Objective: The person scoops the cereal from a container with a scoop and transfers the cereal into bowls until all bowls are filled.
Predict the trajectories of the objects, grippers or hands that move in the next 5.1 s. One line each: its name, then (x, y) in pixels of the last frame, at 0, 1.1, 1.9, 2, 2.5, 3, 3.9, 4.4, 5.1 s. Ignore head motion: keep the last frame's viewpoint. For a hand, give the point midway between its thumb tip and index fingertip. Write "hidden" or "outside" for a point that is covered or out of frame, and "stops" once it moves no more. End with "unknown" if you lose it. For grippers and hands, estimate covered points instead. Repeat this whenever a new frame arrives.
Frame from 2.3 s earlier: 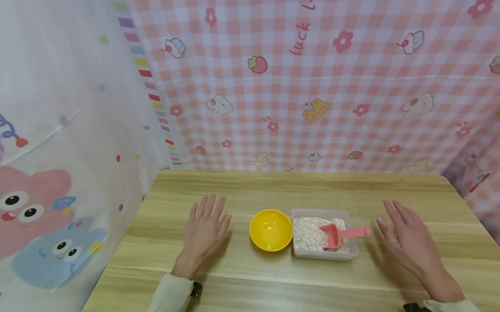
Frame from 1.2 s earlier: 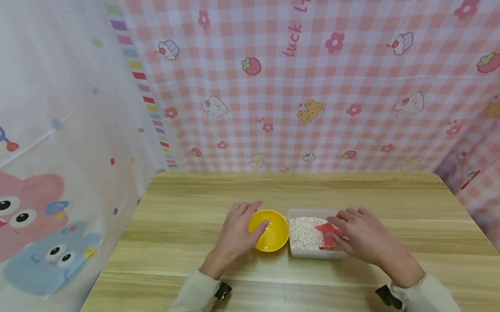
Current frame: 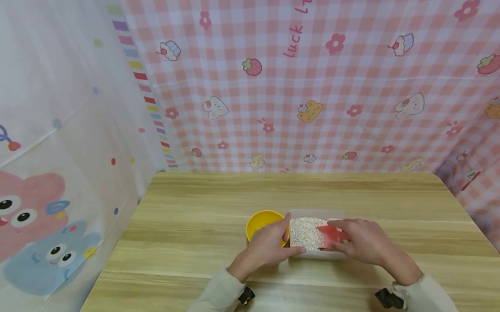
pink plastic scoop: (335, 234) (333, 234) (334, 234) (334, 234) (334, 233) (335, 231) (334, 229) (334, 228) (330, 224)
left hand: (294, 227) (295, 228) (294, 228) (294, 228) (290, 222) (272, 216) (263, 226) stops
right hand: (323, 233) (322, 232) (325, 231) (325, 231) (326, 230) (327, 228) (326, 226) (327, 225) (325, 221)

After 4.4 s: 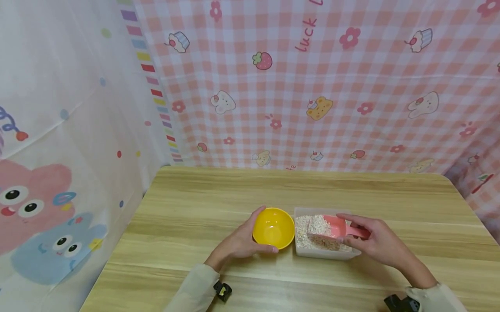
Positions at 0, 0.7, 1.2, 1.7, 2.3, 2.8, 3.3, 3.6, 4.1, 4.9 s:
pink plastic scoop: (341, 228) (338, 224) (329, 220) (317, 217) (308, 215) (303, 214) (299, 215) (297, 215) (295, 217) (296, 213)
right hand: (334, 225) (333, 220) (324, 217) (310, 215) (301, 213) (296, 213) (292, 213) (289, 214) (286, 217) (291, 214)

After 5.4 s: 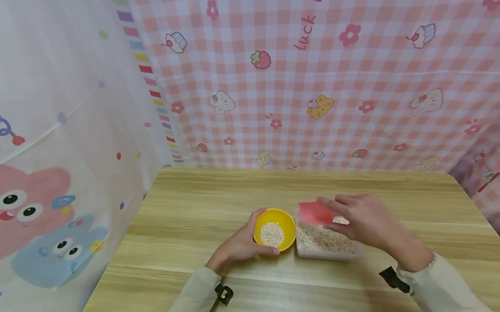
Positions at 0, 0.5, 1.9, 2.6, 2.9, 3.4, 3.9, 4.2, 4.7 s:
pink plastic scoop: (323, 212) (341, 222) (340, 236) (338, 236) (334, 237) (327, 236) stops
left hand: (270, 224) (270, 224) (285, 216) (300, 226) stops
right hand: (315, 212) (332, 222) (331, 234) (330, 234) (325, 234) stops

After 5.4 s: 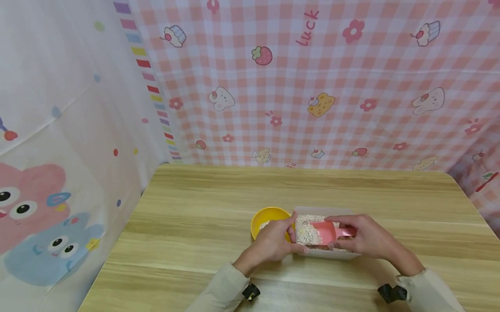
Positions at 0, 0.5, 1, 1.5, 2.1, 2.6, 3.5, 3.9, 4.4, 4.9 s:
left hand: (299, 226) (299, 226) (299, 225) (299, 225) (299, 225) (285, 218) (264, 223) (268, 223) stops

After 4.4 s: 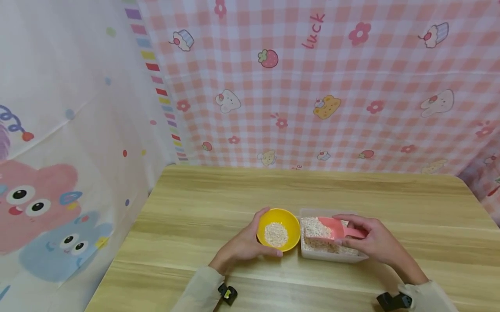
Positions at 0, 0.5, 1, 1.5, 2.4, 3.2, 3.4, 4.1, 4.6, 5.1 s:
pink plastic scoop: (337, 230) (336, 229) (334, 225) (330, 216) (313, 212) (306, 217) (306, 217) (303, 218) (301, 219) (305, 217)
right hand: (331, 226) (330, 226) (328, 222) (322, 214) (305, 211) (299, 215) stops

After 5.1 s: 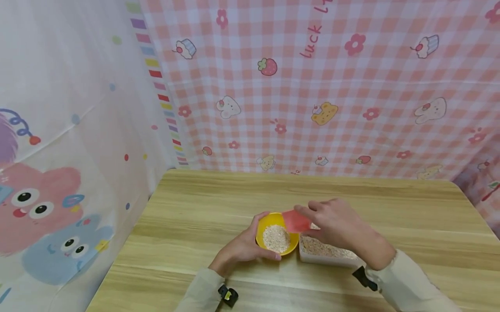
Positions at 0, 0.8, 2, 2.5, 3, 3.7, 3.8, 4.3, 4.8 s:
pink plastic scoop: (303, 220) (336, 223) (357, 231) (355, 231) (350, 231) (342, 236) stops
left hand: (273, 228) (273, 228) (274, 220) (296, 225) (302, 230) stops
right hand: (295, 220) (327, 223) (345, 232) (344, 232) (339, 230) (332, 232) stops

